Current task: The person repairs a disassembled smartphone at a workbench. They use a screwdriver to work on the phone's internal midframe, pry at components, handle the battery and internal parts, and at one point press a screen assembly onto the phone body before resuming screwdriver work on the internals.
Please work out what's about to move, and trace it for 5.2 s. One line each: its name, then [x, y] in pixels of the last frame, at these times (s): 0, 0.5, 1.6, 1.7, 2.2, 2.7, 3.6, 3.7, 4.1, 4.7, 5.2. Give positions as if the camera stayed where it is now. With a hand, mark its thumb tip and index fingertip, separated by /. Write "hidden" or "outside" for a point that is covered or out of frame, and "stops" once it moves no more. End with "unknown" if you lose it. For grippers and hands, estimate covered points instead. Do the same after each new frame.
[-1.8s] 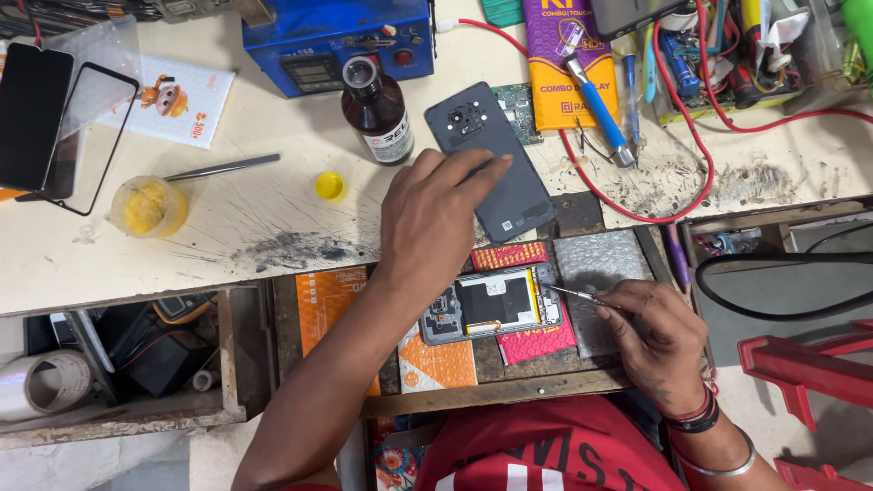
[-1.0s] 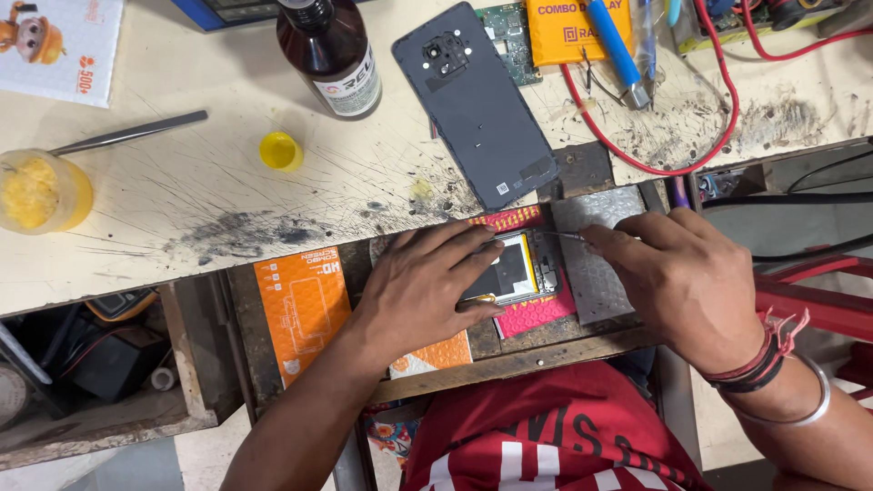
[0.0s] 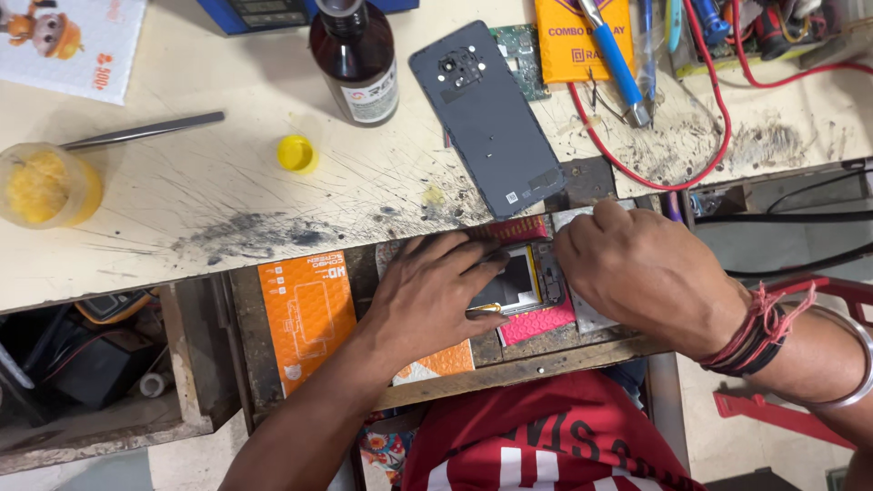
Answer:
thin silver precision screwdriver: hidden hidden hidden [574, 245] [570, 271] [602, 280] [597, 309] [597, 309] [594, 312] hidden hidden
left hand: [498, 324]/[497, 260] [500, 323]/[505, 260] [501, 326]/[504, 257] [499, 326]/[504, 257] [509, 289]/[507, 264] [479, 283]/[503, 274] [483, 286]/[503, 281] [482, 284]/[503, 279] [483, 288]/[503, 280] [480, 290]/[504, 280] [477, 291]/[504, 280]
right hand: [592, 260]/[600, 255] [595, 263]/[582, 245] [603, 265]/[595, 251] [604, 279]/[563, 254] [580, 287]/[567, 266] [635, 292]/[609, 276] [645, 336]/[605, 303] [644, 336]/[605, 305] [639, 344]/[603, 308] [602, 351]/[595, 336] [606, 361]/[577, 338]

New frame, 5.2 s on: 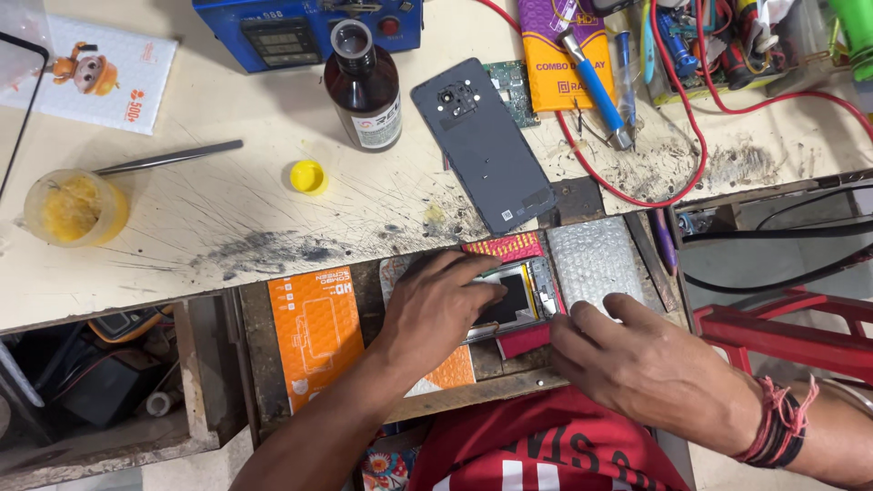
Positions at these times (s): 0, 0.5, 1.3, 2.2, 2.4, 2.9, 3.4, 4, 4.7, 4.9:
thin silver precision screwdriver: hidden hidden hidden [593, 325] [593, 325] [596, 324] [573, 310] [586, 300] [593, 296] [594, 293]
left hand: [471, 305]/[496, 294] [478, 306]/[492, 298] [480, 308]/[495, 300] [483, 309]/[506, 300] [483, 312]/[504, 301] [489, 313]/[508, 304] [504, 316]/[514, 304] [483, 247]/[503, 225] [505, 305]/[502, 293] [505, 314]/[506, 290]
right hand: [594, 368]/[566, 347] [604, 356]/[561, 325] [618, 360]/[593, 332] [620, 344]/[594, 317] [614, 343]/[593, 317] [609, 336]/[598, 315] [578, 322]/[568, 299] [595, 307]/[593, 290] [606, 310]/[605, 291] [607, 306]/[603, 287]

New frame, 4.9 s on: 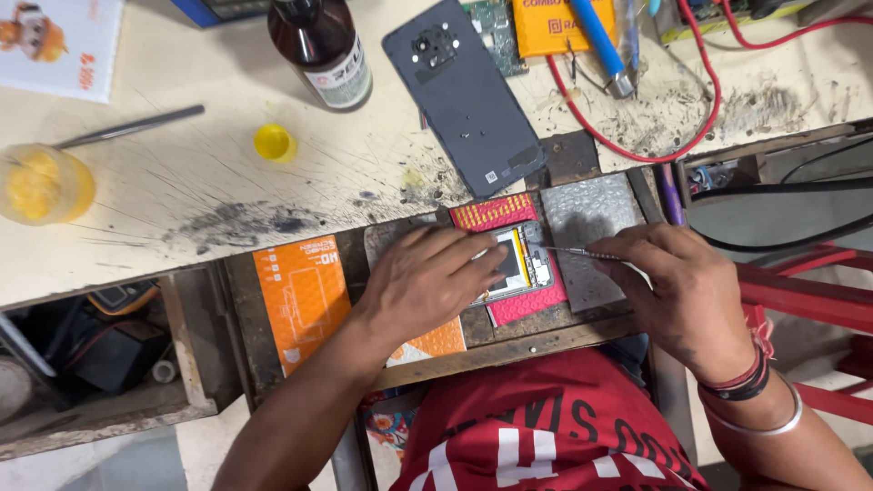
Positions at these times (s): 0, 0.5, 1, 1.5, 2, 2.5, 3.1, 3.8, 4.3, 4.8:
thin silver precision screwdriver: [589, 254] [576, 247] [569, 246] [540, 243] hidden hidden [547, 240] [571, 245] [584, 263] [556, 266]
left hand: [496, 278]/[496, 253] [497, 283]/[499, 235] [497, 282]/[498, 239] [496, 282]/[498, 240] [495, 282]/[497, 242] [496, 284]/[496, 247] [498, 284]/[497, 244] [498, 280]/[497, 240] [498, 280]/[497, 241] [490, 245]/[487, 208]
right hand: [603, 267]/[598, 248] [606, 263]/[579, 241] [611, 263]/[576, 238] [585, 260]/[592, 256] [585, 267]/[579, 256] [589, 270]/[565, 251] [592, 263]/[579, 252] [607, 289]/[551, 246] [628, 283]/[588, 256] [595, 282]/[558, 264]

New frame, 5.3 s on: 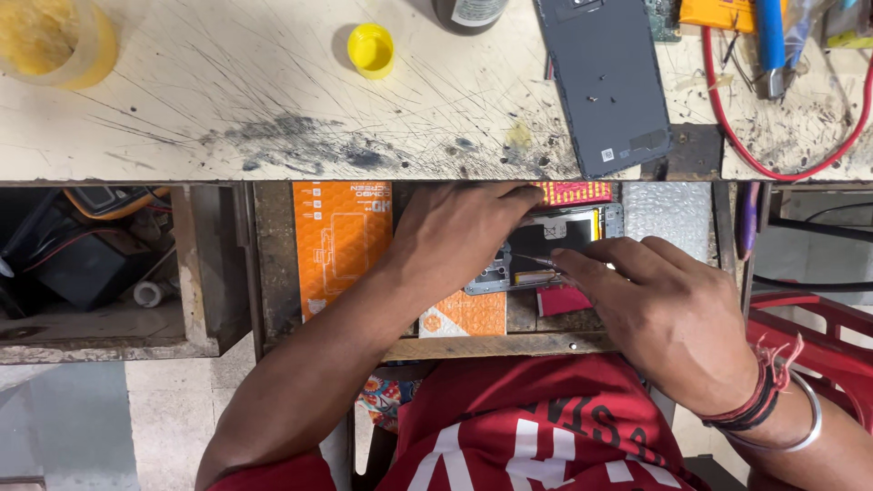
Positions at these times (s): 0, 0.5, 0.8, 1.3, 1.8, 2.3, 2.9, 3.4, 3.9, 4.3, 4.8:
thin silver precision screwdriver: [557, 265] [550, 262] [542, 260] hidden hidden hidden hidden hidden [571, 253] [561, 244] [547, 242]
left hand: [504, 216]/[532, 191] [498, 211]/[536, 186] [500, 216]/[537, 188] [500, 213]/[536, 190] [512, 210]/[533, 191] [508, 205]/[523, 194] [504, 208]/[520, 197] [517, 214]/[532, 194] [478, 256]/[519, 221] [483, 268]/[504, 225] [492, 246]/[490, 237]
right hand: [600, 292]/[562, 259] [599, 294]/[558, 258] [579, 302]/[552, 259] [547, 277]/[549, 259] [554, 283]/[559, 264] [548, 291]/[544, 270] [546, 286]/[537, 263] [568, 284]/[547, 253] [593, 291]/[550, 263] [576, 267]/[571, 244] [560, 267]/[559, 242]

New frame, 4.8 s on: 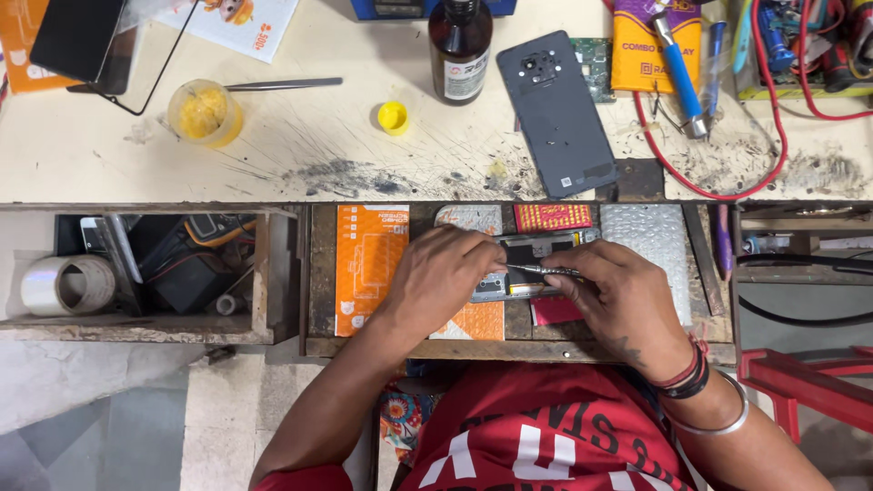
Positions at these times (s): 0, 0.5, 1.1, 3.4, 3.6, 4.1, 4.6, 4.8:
thin silver precision screwdriver: [552, 271] [604, 272] [647, 264] [658, 275] [658, 275] [658, 275] [658, 275] [665, 265]
left hand: [495, 266]/[493, 258] [534, 165]/[566, 136] [445, 277]/[455, 260] [407, 348]/[372, 308] [402, 350]/[366, 309] [390, 377]/[370, 348] [468, 318]/[449, 261] [490, 314]/[465, 235]
right hand: [552, 281]/[549, 260] [609, 280]/[616, 266] [644, 279]/[657, 261] [670, 379]/[721, 372] [667, 383]/[717, 376] [721, 371]/[757, 365] [665, 287]/[688, 271] [674, 282]/[694, 275]

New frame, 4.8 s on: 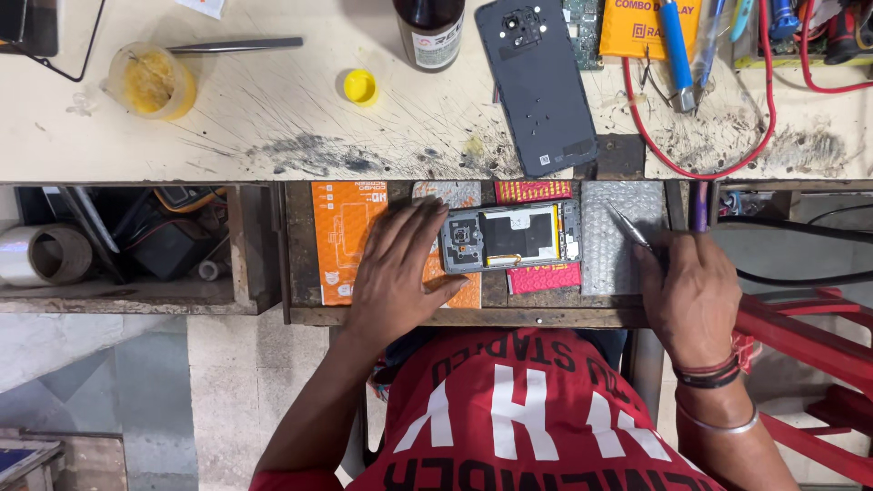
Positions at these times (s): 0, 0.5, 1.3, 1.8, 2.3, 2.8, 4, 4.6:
thin silver precision screwdriver: [636, 236] [642, 251] [595, 236] [506, 201] [507, 203] [470, 210] [488, 205] [486, 198]
left hand: [464, 283]/[439, 207] [464, 283]/[438, 209] [464, 281]/[442, 205] [467, 278]/[442, 198] [466, 277]/[442, 199] [466, 274]/[437, 200] [464, 269]/[441, 197] [468, 262]/[442, 191]
right hand: [643, 251]/[662, 245] [638, 257]/[658, 254] [599, 242]/[611, 233] [510, 193]/[528, 162] [502, 200]/[516, 171] [474, 220]/[472, 191] [484, 198]/[477, 173] [487, 193]/[483, 173]

